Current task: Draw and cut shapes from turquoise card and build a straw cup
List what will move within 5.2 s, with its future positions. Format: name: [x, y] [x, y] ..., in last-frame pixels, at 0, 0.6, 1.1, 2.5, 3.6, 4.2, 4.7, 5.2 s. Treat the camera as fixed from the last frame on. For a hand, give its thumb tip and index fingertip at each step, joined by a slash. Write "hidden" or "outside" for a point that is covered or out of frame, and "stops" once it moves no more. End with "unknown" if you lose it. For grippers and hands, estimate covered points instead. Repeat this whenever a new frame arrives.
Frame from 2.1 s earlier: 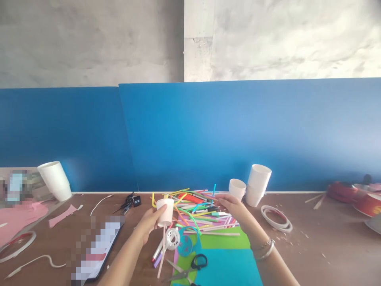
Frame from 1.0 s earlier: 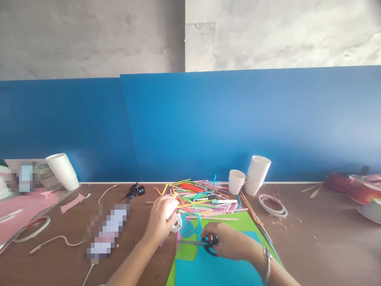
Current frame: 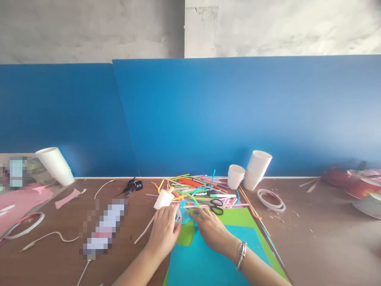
small tape roll with white core: [178, 217] [203, 257] [203, 264] [196, 243] stops
white marker with purple end: [167, 226] [167, 226] [167, 226] hidden [201, 208] [198, 202] [203, 208] [206, 210]
purple marker cap: [159, 237] [159, 237] [159, 237] hidden [187, 214] hidden hidden [162, 233]
turquoise card sheet: [211, 259] [223, 264] [227, 266] [211, 268] stops
turquoise card scrap with round hole: [189, 208] [185, 217] stops
left hand: [175, 222]/[182, 206] [199, 273]/[208, 252] [200, 278]/[209, 254] [164, 224]/[173, 214] [192, 214]/[193, 206] [188, 206]/[196, 203] [169, 228]/[183, 217] [197, 259]/[196, 237]
right hand: [204, 226]/[189, 214] [217, 219]/[203, 211] [222, 204]/[213, 200] [206, 258]/[189, 230] [195, 206]/[188, 203] [191, 199]/[187, 203] [206, 200]/[202, 207] [207, 207]/[201, 209]

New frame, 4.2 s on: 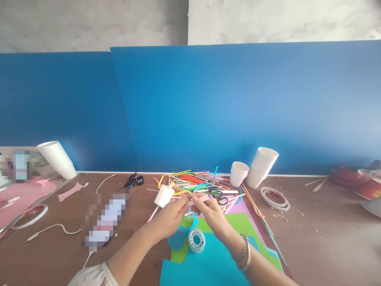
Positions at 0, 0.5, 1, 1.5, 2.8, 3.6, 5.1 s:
white marker with purple end: [200, 200] [205, 206] [208, 209] [203, 213] [212, 224] [209, 238] [190, 215]
left hand: [189, 204]/[198, 200] [170, 223]/[183, 213] [197, 254]/[196, 233] [196, 255]/[196, 232] [196, 247]/[194, 227] [197, 246]/[196, 230] [197, 246]/[194, 232]
right hand: [193, 196]/[188, 200] [208, 198]/[204, 204] [209, 204]/[202, 206] [203, 210]/[197, 212] [207, 224]/[207, 228] [208, 240]/[203, 239] [193, 223]/[195, 227]

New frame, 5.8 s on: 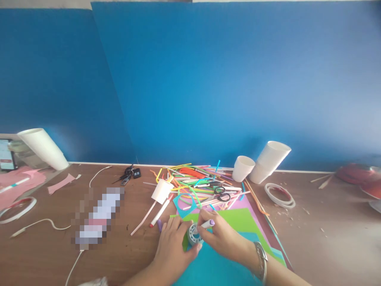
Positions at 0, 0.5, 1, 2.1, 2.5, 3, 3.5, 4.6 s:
small tape roll with white core: [195, 234] [196, 234] [206, 237] [208, 235] [207, 235] [206, 236] [203, 236] [207, 235]
white marker with purple end: [206, 225] [221, 212] [223, 216] [227, 218] [226, 241] [223, 255] [210, 258] [224, 240]
left hand: [197, 245]/[195, 227] [196, 245]/[195, 226] [207, 251]/[204, 228] [208, 248]/[207, 227] [209, 246]/[206, 230] [208, 246]/[206, 230] [196, 244]/[204, 233] [211, 245]/[206, 230]
right hand: [202, 227]/[203, 232] [219, 206]/[221, 214] [223, 208]/[225, 217] [223, 210]/[226, 220] [219, 238]/[218, 245] [216, 246]/[214, 251] [207, 249]/[205, 247] [216, 237]/[216, 244]

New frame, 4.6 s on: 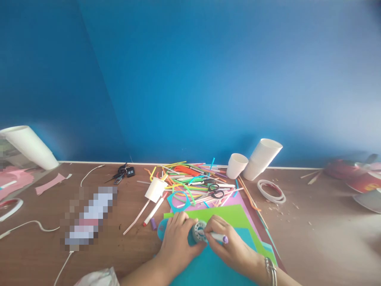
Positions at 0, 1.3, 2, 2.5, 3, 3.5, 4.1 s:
small tape roll with white core: [200, 231] [178, 210] [176, 214] stops
white marker with purple end: [216, 236] [221, 199] [209, 210] [208, 220] [223, 214] [232, 226] [231, 232]
purple marker cap: [153, 224] hidden [164, 221] [176, 220] [203, 265] hidden hidden
turquoise card sheet: [210, 265] [210, 265] [210, 265] [210, 265] [214, 265] [219, 262] [210, 267]
left hand: [204, 241]/[200, 226] [176, 215]/[175, 200] [163, 223]/[167, 223] [179, 223]/[185, 220] [201, 268]/[202, 262] [212, 277]/[204, 279] [203, 281]/[209, 269]
right hand: [208, 234]/[208, 240] [223, 195]/[225, 199] [208, 202]/[206, 208] [202, 212]/[203, 223] [219, 204]/[213, 209] [219, 216]/[226, 228] [218, 222]/[226, 233]

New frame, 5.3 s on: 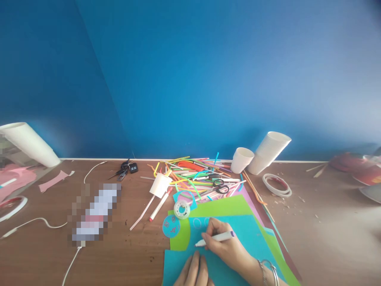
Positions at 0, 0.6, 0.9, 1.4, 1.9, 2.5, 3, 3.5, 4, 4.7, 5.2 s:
white marker with purple end: [215, 239] [215, 240] [214, 238] [213, 234] [214, 232] [217, 235] [219, 237] [218, 240] [227, 237] [224, 239] [223, 236]
left hand: [200, 274]/[208, 262] [207, 278]/[209, 279] [202, 278]/[207, 276] [206, 276]/[207, 279] [206, 276]/[207, 279] [205, 280]/[206, 281] [204, 281]/[207, 280] [204, 280]/[207, 279] [205, 278]/[207, 279] [206, 280]/[207, 279] [208, 280]/[209, 281]
right hand: [202, 233]/[210, 241] [203, 235]/[211, 242] [203, 234]/[210, 241] [201, 228]/[209, 236] [203, 225]/[210, 233] [207, 227]/[214, 236] [209, 231]/[216, 237] [208, 234]/[214, 240] [214, 228]/[221, 238] [212, 233]/[220, 241] [210, 228]/[218, 238]

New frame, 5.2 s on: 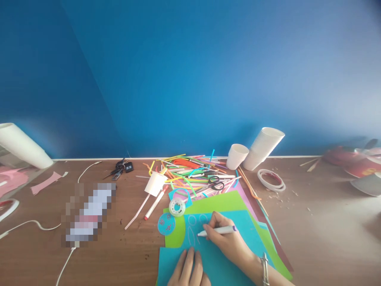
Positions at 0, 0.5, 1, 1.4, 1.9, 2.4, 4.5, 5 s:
white marker with purple end: [217, 231] [217, 228] [218, 228] [220, 231] [223, 232] [221, 236] [223, 219] [223, 219]
right hand: [205, 225]/[213, 233] [206, 221]/[215, 230] [206, 221]/[215, 230] [210, 223]/[218, 231] [213, 227]/[219, 234] [210, 231]/[218, 238] [209, 213]/[218, 219] [210, 213]/[217, 220]

